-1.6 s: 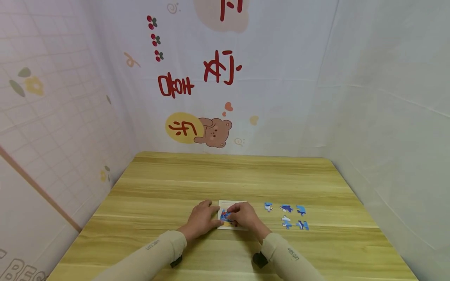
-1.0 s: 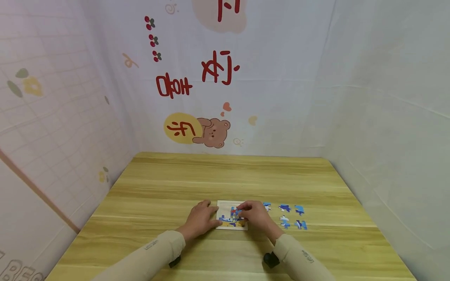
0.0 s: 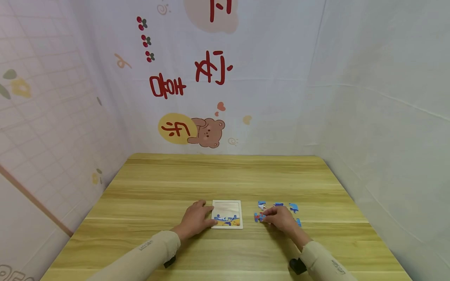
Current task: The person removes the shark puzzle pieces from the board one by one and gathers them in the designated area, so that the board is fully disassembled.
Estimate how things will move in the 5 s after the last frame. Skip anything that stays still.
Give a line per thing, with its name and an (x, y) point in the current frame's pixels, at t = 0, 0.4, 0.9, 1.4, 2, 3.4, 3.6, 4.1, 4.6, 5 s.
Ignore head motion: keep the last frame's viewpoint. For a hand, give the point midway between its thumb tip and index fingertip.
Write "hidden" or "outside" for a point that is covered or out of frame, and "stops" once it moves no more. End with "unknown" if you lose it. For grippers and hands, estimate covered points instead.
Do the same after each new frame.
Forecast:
yellow and blue corner puzzle piece with orange mark: (236, 222) (236, 222) (236, 222) (235, 222) (236, 221) (260, 225) (273, 230) (293, 235) (299, 235) (301, 235)
right hand: (264, 221) (267, 218) (254, 217) (235, 221) (234, 221) (262, 225) (274, 229) (296, 234) (301, 235) (304, 232)

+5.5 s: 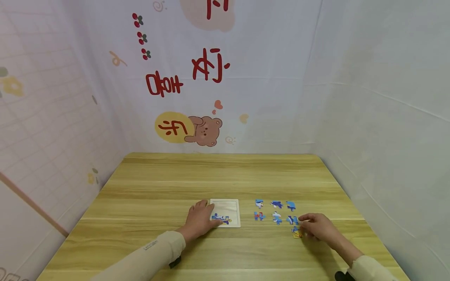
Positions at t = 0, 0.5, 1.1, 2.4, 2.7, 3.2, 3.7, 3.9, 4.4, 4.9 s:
blue, white and yellow edge puzzle piece: (226, 220) (226, 220) (225, 220) (226, 219) (233, 221) (247, 226) (270, 229) (276, 229) stops
right hand: (301, 224) (259, 216) (227, 221) (228, 222) (236, 223) (249, 228) (273, 232) (278, 233) (276, 230) (243, 222)

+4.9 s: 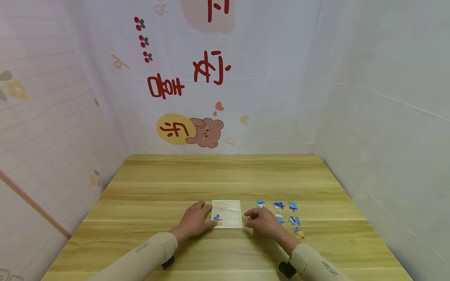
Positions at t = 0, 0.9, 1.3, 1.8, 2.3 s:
blue and yellow corner puzzle piece: (218, 220) (217, 219) (217, 220) (230, 221) hidden
right hand: (245, 223) (219, 225) (220, 224) (233, 224) unknown

